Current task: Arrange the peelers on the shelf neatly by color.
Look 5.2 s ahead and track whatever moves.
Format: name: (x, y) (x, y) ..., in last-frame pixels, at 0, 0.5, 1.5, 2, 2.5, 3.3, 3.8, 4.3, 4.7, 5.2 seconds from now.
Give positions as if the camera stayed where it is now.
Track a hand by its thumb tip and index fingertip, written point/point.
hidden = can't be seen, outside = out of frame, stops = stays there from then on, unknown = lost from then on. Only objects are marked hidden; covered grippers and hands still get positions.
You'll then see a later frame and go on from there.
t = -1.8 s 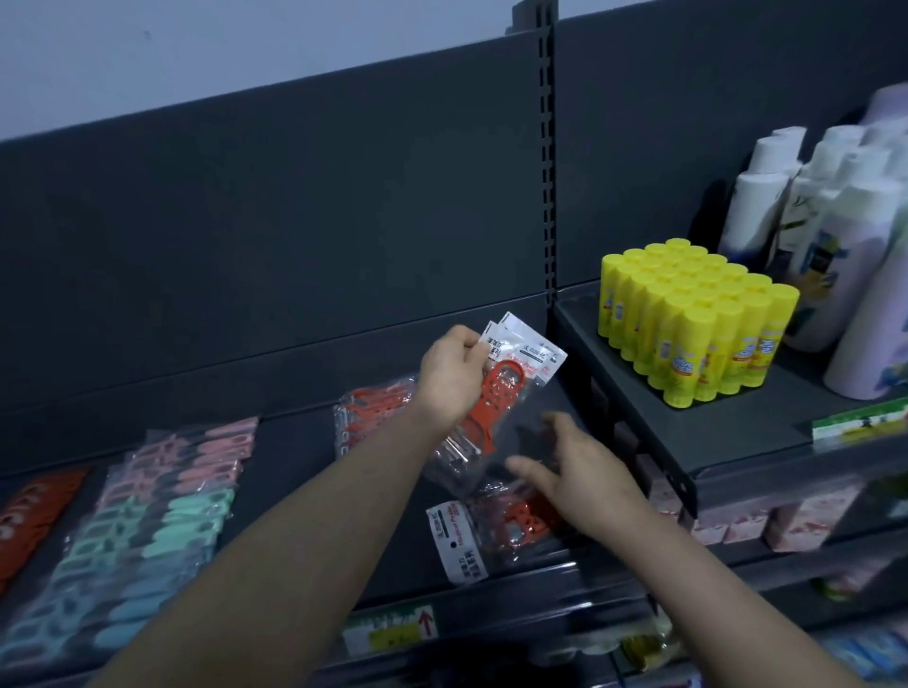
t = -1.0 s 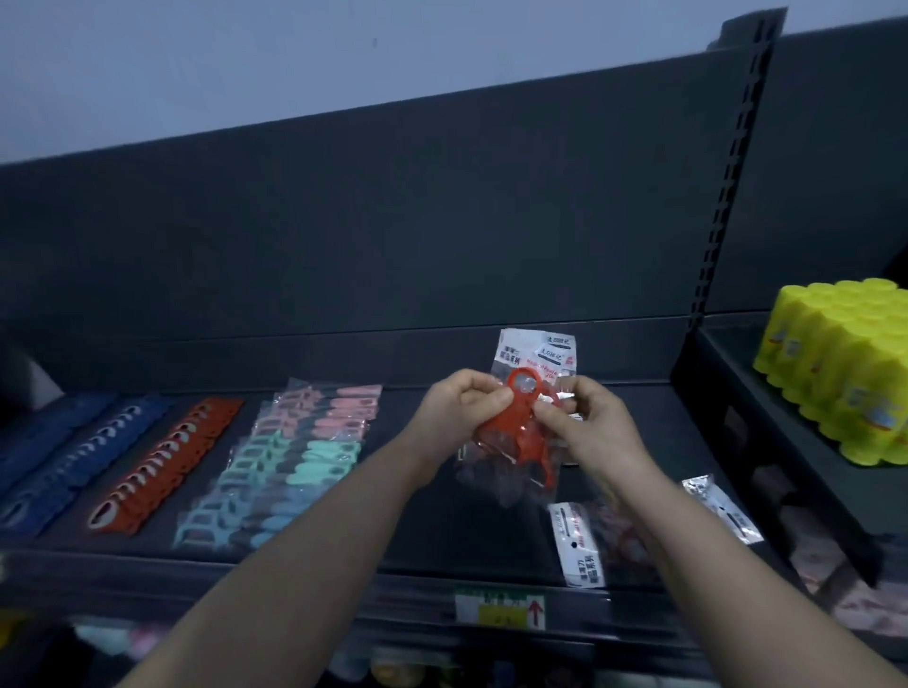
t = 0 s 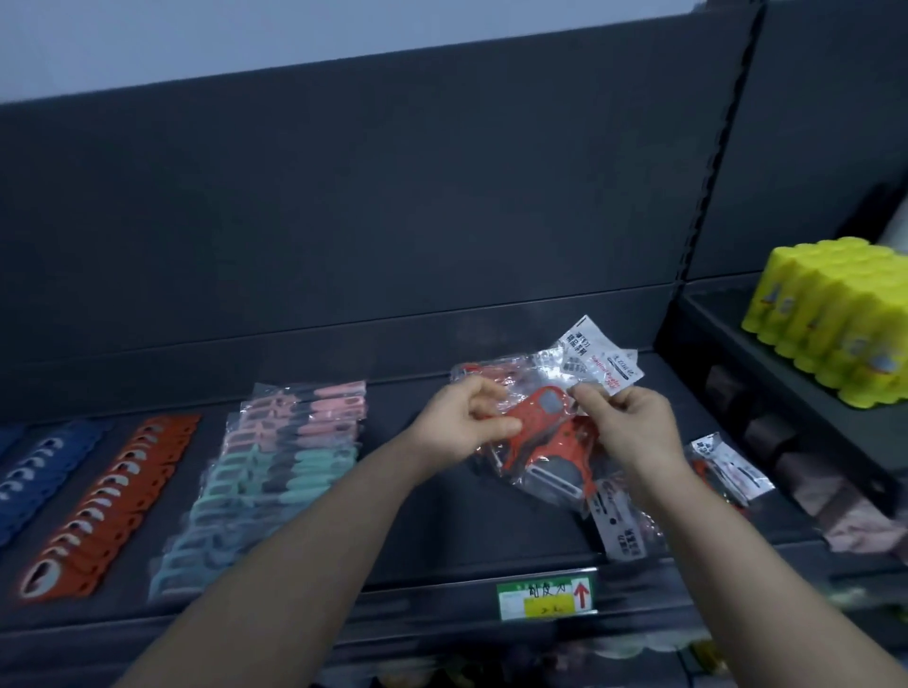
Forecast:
red peeler in clear packet: (531, 420) (536, 447) hidden hidden hidden hidden hidden hidden hidden hidden
red peeler in clear packet: (566, 445) (650, 414) (549, 444) hidden hidden hidden hidden hidden hidden hidden
red peeler in clear packet: (645, 519) (645, 519) (645, 519) (657, 512) (666, 486) (551, 446) (562, 476) (566, 472) (583, 487) hidden
red peeler in clear packet: (709, 475) hidden hidden (688, 490) (708, 463) (557, 407) (691, 415) (719, 442) (659, 446) (577, 509)
left hand: (520, 423)/(512, 402) (517, 441)/(515, 430) (524, 439)/(522, 433) (687, 504)/(642, 474) (704, 495)/(668, 471) (539, 386)/(519, 363) (529, 477)/(517, 472) (534, 473)/(492, 463) (583, 435)/(575, 453) (543, 487)/(548, 475)
right hand: (568, 385)/(580, 417) (660, 398)/(730, 325) (658, 460)/(634, 442) (732, 503)/(704, 491) (754, 501)/(729, 498) (586, 410)/(583, 405) (698, 399)/(697, 380) (724, 408)/(719, 397) (661, 433)/(675, 421) (622, 490)/(648, 437)

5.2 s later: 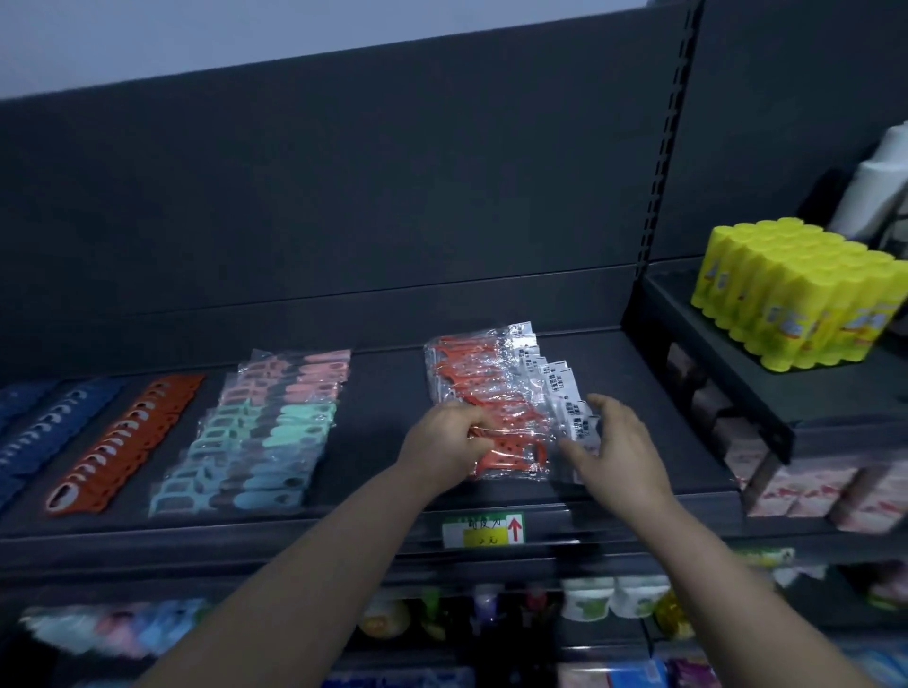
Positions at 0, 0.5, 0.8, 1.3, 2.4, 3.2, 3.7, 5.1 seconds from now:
red peeler in clear packet: (516, 455) (500, 452) (496, 453) (532, 446) stops
row of packaged red peelers: (490, 383) (490, 390) (492, 388) (543, 383) stops
stack of green and light blue peelers: (248, 455) (248, 455) (248, 455) (248, 455) (256, 452) (327, 447) (351, 447) (339, 453)
stack of pink peelers: (289, 377) (289, 377) (289, 377) (289, 377) (289, 377) (289, 377) (295, 379) (355, 369)
left hand: (489, 436)/(496, 427) (450, 355)/(414, 353) (447, 324)/(419, 326) (508, 317)/(496, 333) (203, 407)/(221, 405) (274, 395)/(266, 384) (241, 364)/(230, 357) (301, 378)/(299, 359)
right hand: (558, 439)/(587, 396) (490, 427)/(497, 373) (475, 415)/(494, 364) (516, 410)/(535, 360) (222, 461)/(263, 415) (291, 450)/(332, 406) (270, 409)/(305, 374) (302, 423)/(333, 389)

